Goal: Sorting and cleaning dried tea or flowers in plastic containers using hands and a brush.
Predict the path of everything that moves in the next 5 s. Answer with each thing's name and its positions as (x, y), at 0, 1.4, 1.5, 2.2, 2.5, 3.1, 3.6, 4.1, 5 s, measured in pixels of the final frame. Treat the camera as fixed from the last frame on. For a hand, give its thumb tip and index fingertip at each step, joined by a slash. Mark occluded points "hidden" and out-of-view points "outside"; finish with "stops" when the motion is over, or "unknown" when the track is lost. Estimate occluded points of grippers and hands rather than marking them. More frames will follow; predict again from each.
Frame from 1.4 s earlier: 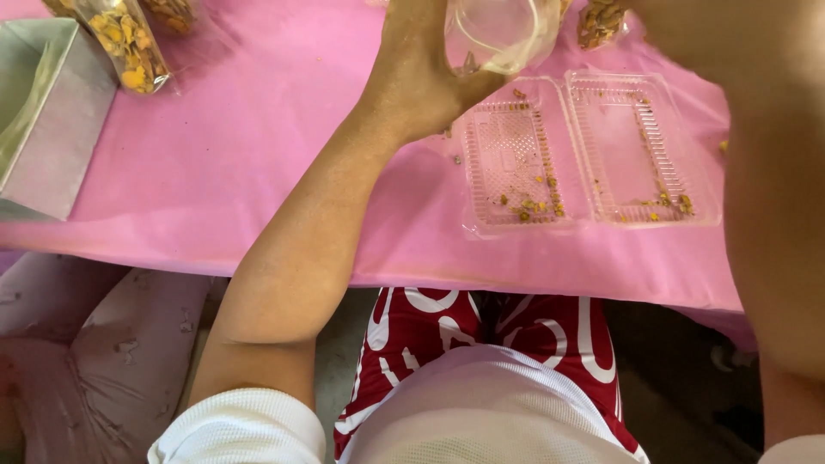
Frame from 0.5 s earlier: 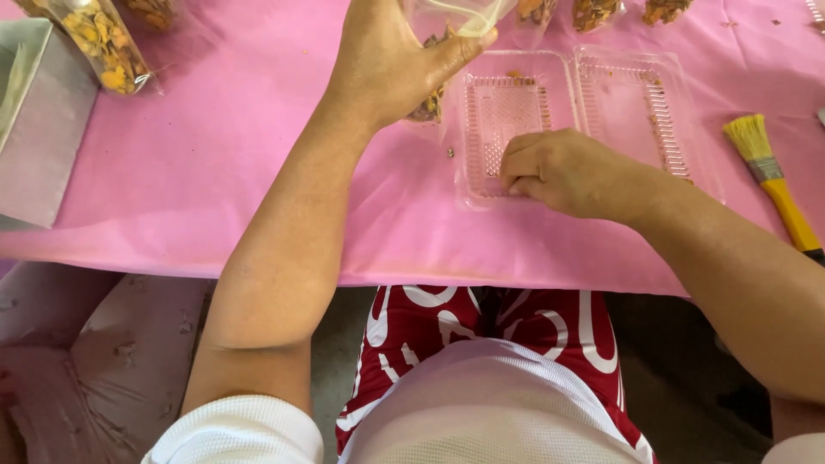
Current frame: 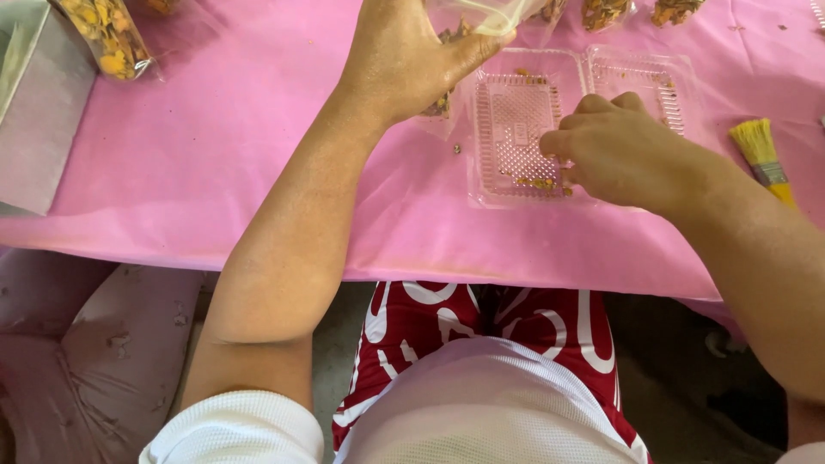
clear zip bag of dried slices: (464, 36) hidden hidden hidden (483, 38) (490, 28) (465, 37) (571, 8) (680, 28)
nearly empty clear clamshell container: (583, 126) (583, 126) (583, 126) (583, 126) (583, 126) (583, 126) (601, 164) (687, 198) (687, 198)
right hand: (575, 171)/(571, 176) (571, 99)/(559, 102) (571, 97)/(560, 100) (518, 193)/(499, 192) (513, 202)/(516, 208) (580, 63)/(577, 62) (542, 233)/(524, 206) (480, 125)/outside (763, 49)/(734, 10)

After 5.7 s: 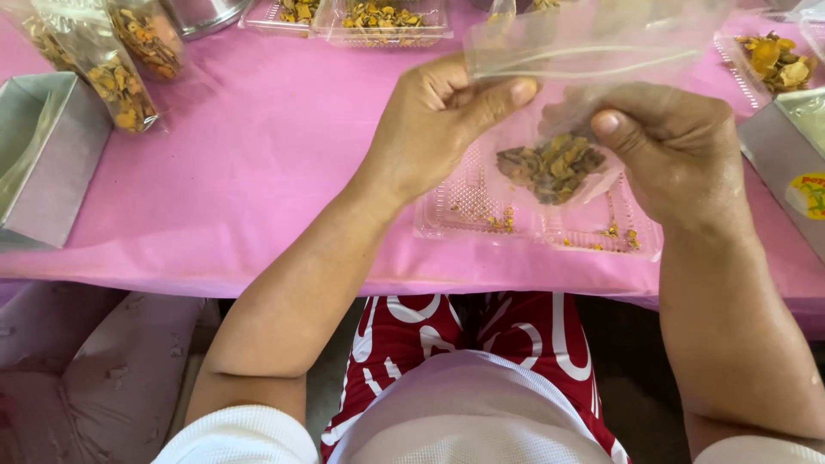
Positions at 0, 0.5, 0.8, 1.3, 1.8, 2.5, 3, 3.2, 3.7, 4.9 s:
clear zip bag of dried slices: (574, 110) (592, 148) (583, 164) (580, 163) (578, 161) (574, 161) (594, 194) (601, 197) (560, 165) (590, 183)
left hand: (525, 103)/(527, 68) (555, 113)/(565, 82) (576, 119)/(586, 92) (582, 121)/(584, 112) (562, 117)/(565, 106) (542, 121)/(544, 113) (563, 143)/(563, 141) (569, 149)/(565, 147) (530, 111)/(530, 102) (538, 140)/(544, 139)
right hand: (597, 119)/(577, 109) (645, 93)/(643, 82) (613, 117)/(614, 96) (594, 112)/(617, 107) (632, 128)/(652, 114) (638, 133)/(651, 110) (627, 145)/(633, 128) (625, 152)/(642, 141) (647, 121)/(670, 116) (679, 134)/(689, 130)

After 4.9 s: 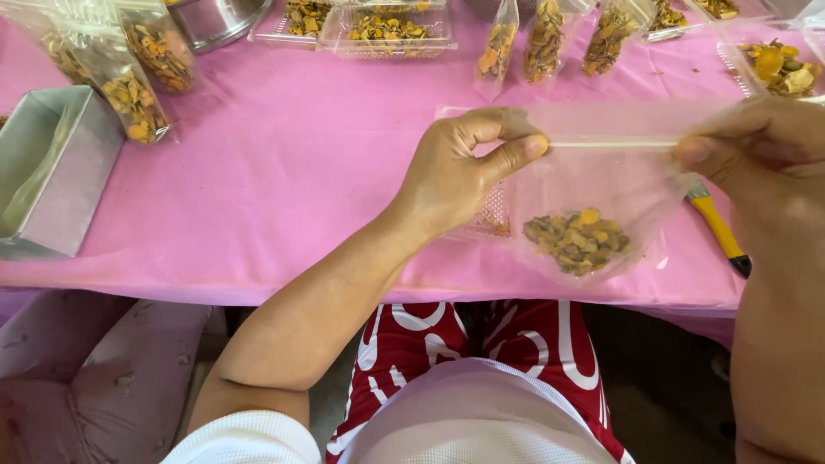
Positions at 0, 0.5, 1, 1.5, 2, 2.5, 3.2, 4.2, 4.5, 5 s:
clear zip bag of dried slices: (596, 191) (657, 100) (697, 41) (663, 72) stops
nearly empty clear clamshell container: (548, 187) (548, 187) (549, 181) (540, 173) (507, 181) (329, 157) (271, 164) stops
clear clamshell container of dried slices: (355, 19) (355, 19) (355, 19) (355, 19) (355, 19) (355, 19) (355, 19) outside outside outside
left hand: (543, 148)/(549, 147) (491, 224)/(514, 150) (515, 248)/(554, 226) (497, 231)/(542, 218) (455, 249)/(497, 227) (313, 235)/(333, 214) (335, 55)/(354, 43) outside/(348, 2) (332, 14)/outside outside

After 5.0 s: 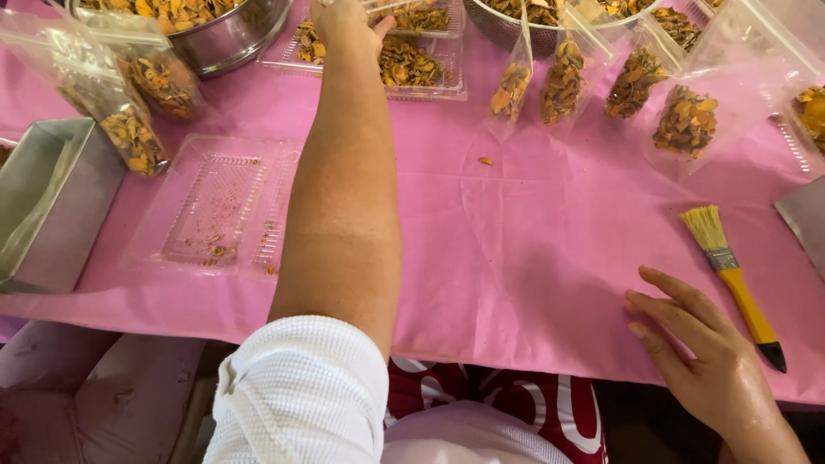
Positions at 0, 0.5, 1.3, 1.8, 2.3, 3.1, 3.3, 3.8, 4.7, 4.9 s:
clear clamshell container of dried slices: (380, 10) (400, 107) (530, 280) (547, 260) stops
yellow paintbrush: (735, 284) (735, 284) (735, 284) (735, 284) (735, 284) (735, 284) (735, 284) (735, 284) (788, 271) (792, 279)
left hand: outside/(313, 4) (345, 80)/(337, 71) (489, 371)/(482, 321) (496, 216)/(496, 180) (491, 287)/(481, 303) (433, 263)/(458, 279) (441, 251)/(469, 271) (467, 219)/(493, 224) (443, 213)/(473, 230) (478, 180)/(494, 172)
right hand: (640, 326)/(630, 300) (645, 343)/(637, 325) (651, 301)/(655, 256) (679, 269)/(661, 235) (684, 266)/(660, 231) (684, 264)/(659, 233) (681, 264)/(657, 232) (754, 269)/(760, 238) (816, 286)/(809, 271) (808, 252)/(775, 258)

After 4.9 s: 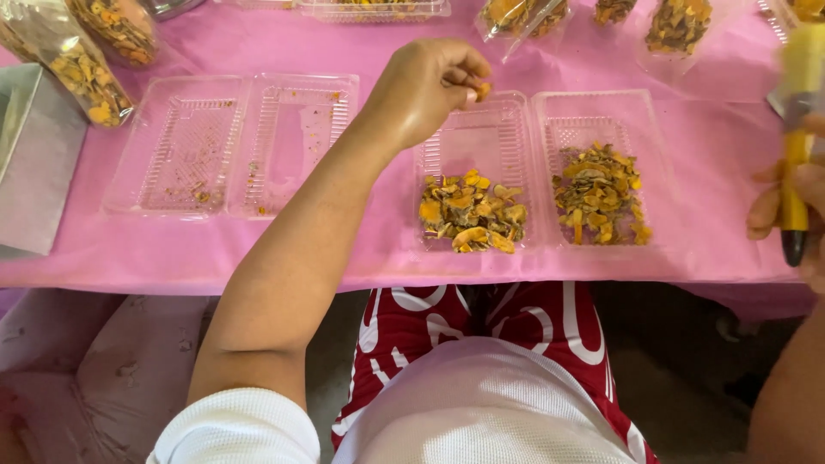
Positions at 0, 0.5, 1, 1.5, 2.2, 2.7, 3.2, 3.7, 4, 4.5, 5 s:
yellow paintbrush: (799, 148) outside (650, 42) (592, 73) (546, 107) (583, 113) (616, 98) (627, 80) (621, 83) (614, 127) (626, 101)
dried orange-brown slice: (482, 90) (487, 67) (507, 80) (476, 98) (464, 122) (464, 122) (464, 122) hidden hidden hidden hidden
dried orange slice: hidden hidden hidden hidden hidden (484, 131) (480, 114) hidden hidden hidden hidden
dried orange slice: hidden hidden hidden hidden hidden (486, 183) (486, 183) (486, 183) (483, 179) (486, 121) (474, 135)
left hand: (470, 102)/(485, 91) (482, 82)/(476, 37) (498, 94)/(490, 32) (472, 100)/(484, 96) (472, 180)/(478, 190) (477, 123)/(487, 127) (480, 111)/(481, 116) (492, 158)/(503, 165) (462, 175)/(473, 185) (487, 126)/(491, 122) (464, 124)/(482, 121)
right hand: (799, 153)/(766, 166) (692, 0)/outside (642, 71)/(621, 64) (589, 93)/(574, 78) (582, 120)/(559, 107) (600, 139)/(568, 114) (605, 129)/(582, 112) (625, 87)/(598, 77) (622, 88)/(596, 78) (597, 141)/(571, 122) (616, 107)/(591, 100)

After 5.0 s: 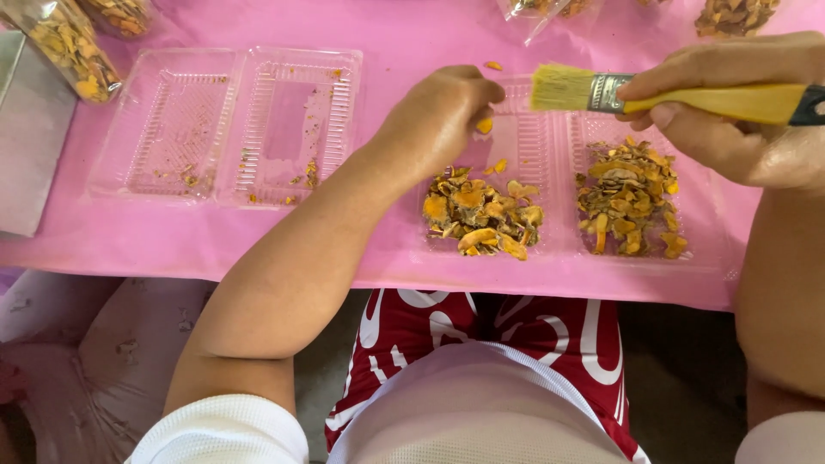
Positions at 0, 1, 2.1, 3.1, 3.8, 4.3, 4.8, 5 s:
yellow paintbrush: (677, 97) (669, 97) (676, 88) (670, 129) (698, 54) (694, 51) (663, 95) (670, 115)
dried yellow-brown slice: hidden hidden hidden (521, 136) (496, 96) hidden hidden hidden
dried orange slice: hidden hidden hidden (520, 200) (520, 200) (521, 202) (525, 128) (509, 92)
left hand: (475, 111)/(496, 109) (509, 199)/(502, 210) (480, 109)/(475, 109) (511, 147)/(521, 136) (481, 94)/(487, 90) (533, 184)/(533, 178) (521, 134)/(526, 131) (505, 99)/(507, 95)
right hand: (652, 99)/(622, 89) (655, 100)/(621, 88) (676, 80)/(636, 76) (665, 137)/(626, 127) (712, 67)/(672, 43) (724, 59)/(679, 44) (736, 74)/(675, 43) (651, 142)/(614, 137)

